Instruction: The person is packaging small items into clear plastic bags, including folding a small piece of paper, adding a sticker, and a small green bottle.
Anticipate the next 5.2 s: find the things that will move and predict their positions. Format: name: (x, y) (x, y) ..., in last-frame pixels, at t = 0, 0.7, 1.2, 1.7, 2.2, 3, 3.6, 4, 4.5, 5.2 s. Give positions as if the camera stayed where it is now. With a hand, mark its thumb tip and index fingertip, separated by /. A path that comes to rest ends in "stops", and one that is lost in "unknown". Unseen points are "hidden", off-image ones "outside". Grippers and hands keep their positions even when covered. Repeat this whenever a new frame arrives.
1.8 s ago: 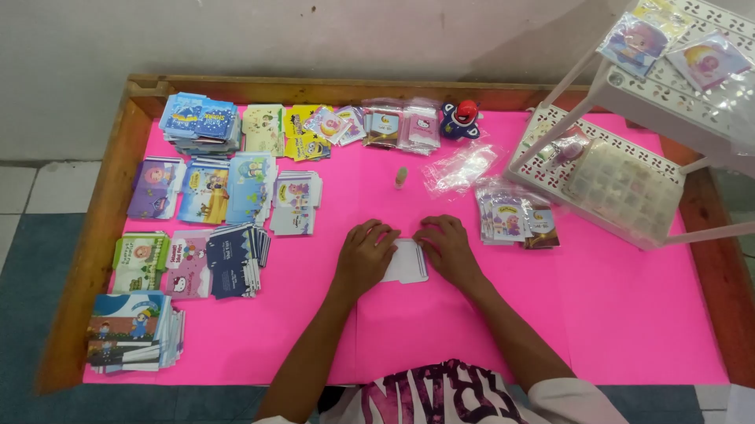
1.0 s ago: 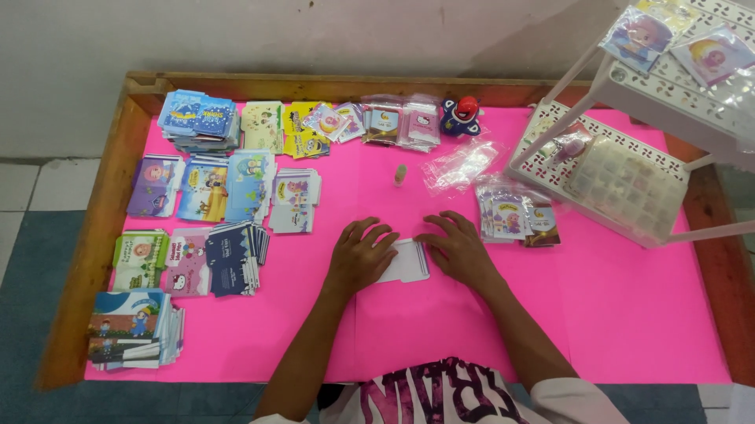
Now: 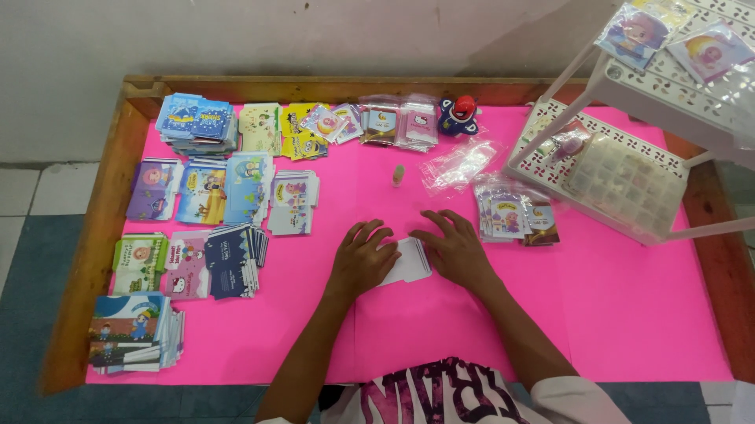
small cartoon-printed paper envelope: (405, 260) (403, 262) (403, 262) (404, 261) (404, 268) (398, 236) (397, 250) (395, 251) (395, 260) (405, 267)
left hand: (396, 252)/(394, 247) (396, 249)/(392, 245) (394, 248)/(391, 246) (395, 250)/(390, 246) (400, 252)/(401, 246) (392, 241)/(384, 227) (373, 239)/(388, 235) (388, 242)/(388, 231) (395, 248)/(391, 240) (399, 251)/(400, 253)
right hand: (429, 242)/(412, 233) (425, 245)/(400, 240) (445, 238)/(417, 234) (448, 238)/(422, 236) (411, 243)/(408, 237) (413, 240)/(414, 235) (423, 240)/(412, 233) (412, 246)/(415, 228) (411, 244)/(408, 244) (412, 239)/(404, 242)

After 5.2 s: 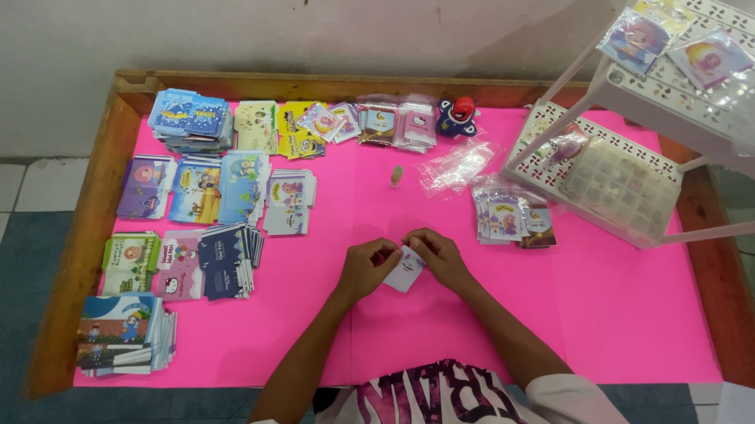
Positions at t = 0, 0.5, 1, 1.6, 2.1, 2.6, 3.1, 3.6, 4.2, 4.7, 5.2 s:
small cartoon-printed paper envelope: (403, 269) (407, 272) (404, 268) (406, 272) (407, 272) (413, 269) (421, 252) (418, 251) (400, 239) (400, 228) (401, 229)
left hand: (398, 252)/(398, 254) (399, 252)/(402, 256) (399, 253)/(400, 252) (400, 255)/(400, 258) (402, 256)/(403, 258) (404, 260)/(403, 263) (403, 260)/(399, 263) (397, 253)/(398, 256) (378, 236)/(378, 246) (395, 240)/(389, 243) (391, 236)/(389, 239)
right hand: (411, 240)/(402, 244) (406, 250)/(405, 252) (406, 252)/(404, 249) (408, 251)/(405, 250) (409, 250)/(405, 248) (411, 243)/(410, 247) (426, 228)/(422, 231) (423, 227)/(420, 228) (412, 239)/(407, 230) (411, 237)/(410, 233) (410, 238)/(413, 241)

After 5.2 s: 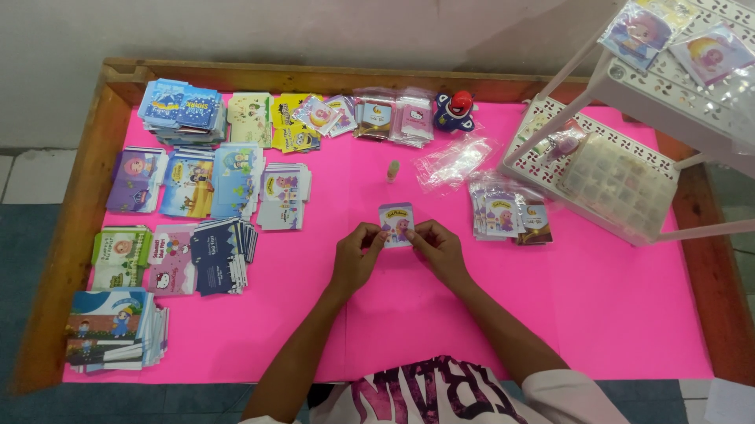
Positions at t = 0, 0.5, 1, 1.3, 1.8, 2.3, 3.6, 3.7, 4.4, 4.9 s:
small cartoon-printed paper envelope: (396, 225) (395, 234) (401, 245) (402, 245) (398, 246) (395, 251) (411, 236) (408, 233) (391, 248) (394, 245)
clear plastic bag: hidden hidden (434, 194) (412, 209) (380, 240) (375, 238) (346, 224) (347, 225) (354, 224) (368, 229)
left hand: (387, 232)/(384, 235) (381, 231)/(377, 241) (395, 244)/(390, 224) (390, 239)/(387, 226) (377, 231)/(351, 203) (369, 225)/(342, 201) (357, 218)/(327, 203) (358, 218)/(328, 202) (364, 220)/(334, 206) (380, 229)/(353, 208)
right hand: (406, 235)/(408, 237) (411, 232)/(409, 233) (417, 216)/(424, 197) (426, 222)/(418, 213) (400, 248)/(390, 247) (394, 257)/(386, 238) (413, 230)/(423, 222) (415, 229)/(425, 227) (395, 248)/(406, 243) (398, 245)/(409, 241)

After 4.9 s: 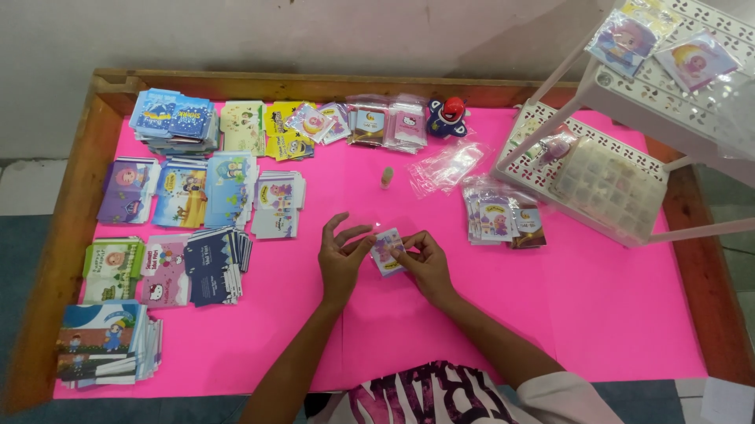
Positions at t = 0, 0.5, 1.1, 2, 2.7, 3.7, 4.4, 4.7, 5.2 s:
small cartoon-printed paper envelope: (388, 252) (384, 253) (374, 243) (381, 232) (376, 233) (483, 197) (497, 212) (489, 211) (487, 209)
clear plastic bag: (362, 237) (363, 234) (376, 243) (386, 235) (379, 230) (484, 195) (497, 208) (490, 208) (488, 206)
left hand: (374, 237)/(346, 215) (375, 240)/(346, 212) (385, 249)/(358, 216) (381, 242)/(373, 247) (371, 245)/(360, 232) (400, 254)/(382, 231) (399, 250)/(390, 236) stops
right hand: (392, 251)/(404, 247) (391, 252)/(398, 243) (393, 253)/(395, 241) (395, 249)/(396, 239) (440, 223)/(406, 226) (495, 211)/(503, 201) (482, 217)/(516, 201) (470, 221)/(493, 201) (464, 223)/(499, 201)

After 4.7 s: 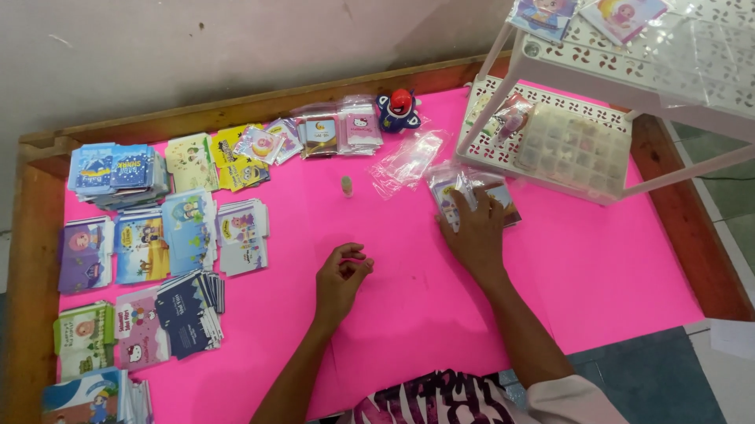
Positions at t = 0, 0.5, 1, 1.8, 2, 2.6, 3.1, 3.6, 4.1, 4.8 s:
small cartoon-printed paper envelope: (242, 239) (242, 239) (242, 239) (239, 238) (241, 237) (240, 240) (346, 277) (345, 271) (362, 245) (364, 241)
small green glue bottle: (347, 186) (347, 186) (347, 186) (347, 186) (347, 186) (347, 186) (347, 186) (346, 193) (404, 219) (387, 215)
left hand: (371, 260)/(362, 250) (369, 261)/(362, 250) (350, 259)/(346, 253) (262, 258)/(245, 250) (260, 257)/(254, 255) (255, 254)/(253, 255) (315, 255)/(305, 237) (334, 269)/(324, 244) (350, 233)/(358, 230) (349, 232)/(359, 228)
right hand: (438, 216)/(457, 191) (434, 218)/(464, 189) (423, 226)/(461, 190) (372, 275)/(370, 244) (372, 275)/(369, 244) (371, 276)/(369, 245) (379, 259)/(375, 232) (338, 226)/(329, 205) (389, 224)/(395, 216) (372, 217)/(380, 214)

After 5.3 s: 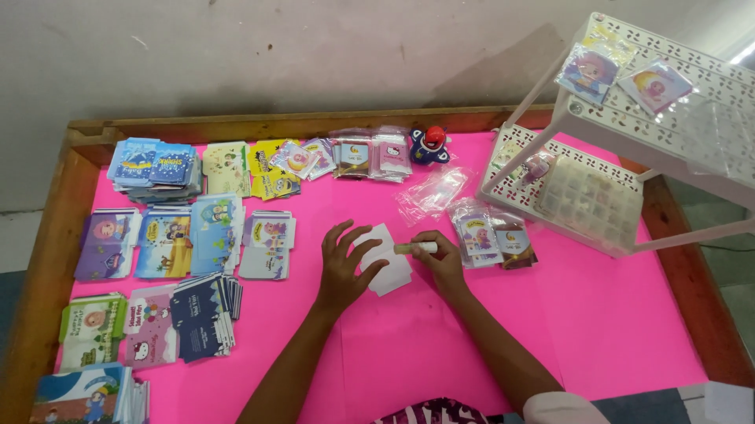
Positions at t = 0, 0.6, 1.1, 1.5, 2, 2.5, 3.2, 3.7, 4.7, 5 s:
small green glue bottle: (415, 249) (402, 255) stops
left hand: (386, 257)/(379, 241) (387, 260)/(383, 248) (388, 261)/(386, 249) (392, 266)/(389, 245) (384, 259)/(387, 249) (385, 260)/(387, 255) (388, 261)/(387, 259) (390, 264)/(387, 257) (391, 263)/(384, 247) (384, 259)/(386, 258)
right hand: (413, 248)/(415, 239) (399, 265)/(402, 250) (396, 267)/(401, 255) (396, 268)/(401, 251) (407, 256)/(399, 251) stops

